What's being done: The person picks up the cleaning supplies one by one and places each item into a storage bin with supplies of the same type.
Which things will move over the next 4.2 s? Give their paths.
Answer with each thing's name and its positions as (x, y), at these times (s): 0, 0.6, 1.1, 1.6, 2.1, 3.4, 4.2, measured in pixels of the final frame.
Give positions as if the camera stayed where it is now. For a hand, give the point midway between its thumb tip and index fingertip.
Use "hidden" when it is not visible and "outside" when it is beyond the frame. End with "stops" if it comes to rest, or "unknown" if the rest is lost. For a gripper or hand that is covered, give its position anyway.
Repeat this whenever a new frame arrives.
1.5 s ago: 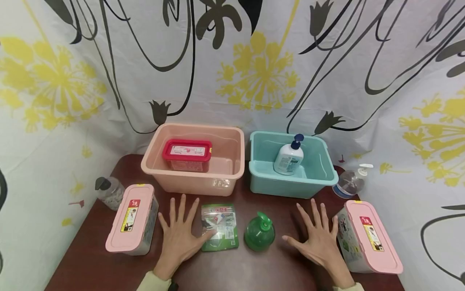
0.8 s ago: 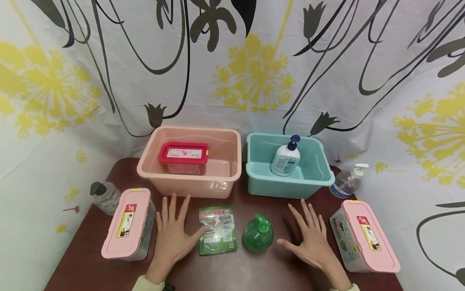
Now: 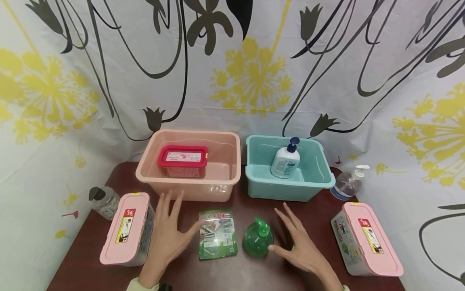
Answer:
left hand: (197, 207) (197, 197) (197, 190) (200, 187) (201, 182) stops
right hand: (276, 227) (270, 229) (266, 231) stops

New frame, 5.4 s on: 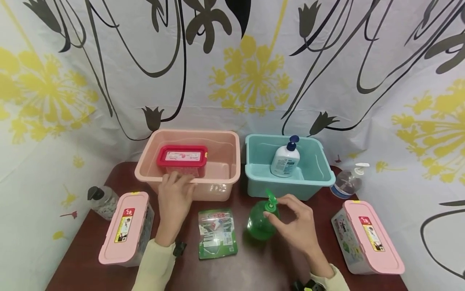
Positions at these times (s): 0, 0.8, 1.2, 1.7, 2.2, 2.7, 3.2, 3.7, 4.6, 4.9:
green pump soap bottle: (262, 219) (264, 197) (269, 185) (275, 174) (275, 164) (274, 157) (274, 152) (271, 152) (268, 155) (265, 156)
right hand: (271, 209) (275, 185) (279, 173) (286, 160) (286, 148) (284, 139) (283, 136) (280, 135) (275, 142) (274, 142)

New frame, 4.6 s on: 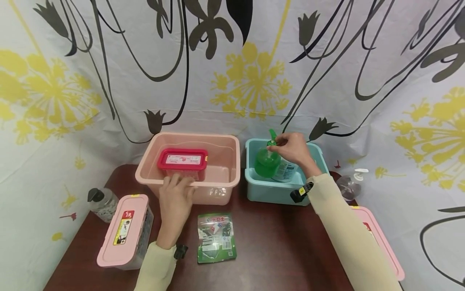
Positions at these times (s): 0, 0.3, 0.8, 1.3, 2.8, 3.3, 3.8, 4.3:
green pump soap bottle: (267, 159) (265, 160) (263, 167) (266, 172) stops
right hand: (275, 146) (274, 146) (272, 145) (273, 141) (282, 157) (288, 162) (295, 170) (302, 177)

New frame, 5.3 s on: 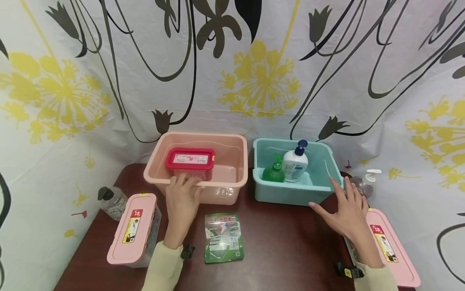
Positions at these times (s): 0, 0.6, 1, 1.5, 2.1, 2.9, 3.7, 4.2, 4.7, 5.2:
laundry pod box with pink lid: (380, 246) (380, 246) (380, 246) (380, 246) (373, 247) (368, 247) (354, 244) (341, 241) (326, 238) (314, 236)
right hand: (327, 190) (337, 199) (348, 207) (362, 211) (369, 218) (365, 218) (352, 216) (340, 216) (325, 214) (311, 212)

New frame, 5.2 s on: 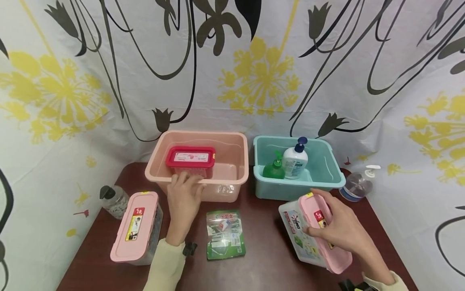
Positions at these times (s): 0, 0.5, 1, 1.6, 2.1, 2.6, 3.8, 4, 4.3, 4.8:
laundry pod box with pink lid: (315, 231) (303, 227) (295, 222) (287, 216) (283, 210) (279, 200) (268, 172) (265, 167) (260, 159) (252, 151)
right hand: (311, 208) (300, 206) (293, 203) (286, 197) (283, 190) (281, 177) (273, 145) (270, 141) (267, 134) (259, 125)

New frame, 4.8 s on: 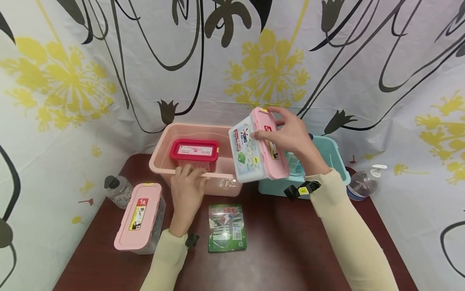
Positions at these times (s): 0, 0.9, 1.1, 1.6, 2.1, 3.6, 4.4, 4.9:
laundry pod box with pink lid: (258, 146) (245, 137) (242, 137) (238, 140) (236, 144) (232, 158) stops
right hand: (265, 120) (252, 112) (248, 112) (240, 117) (236, 124) (237, 120) (241, 136) (244, 144)

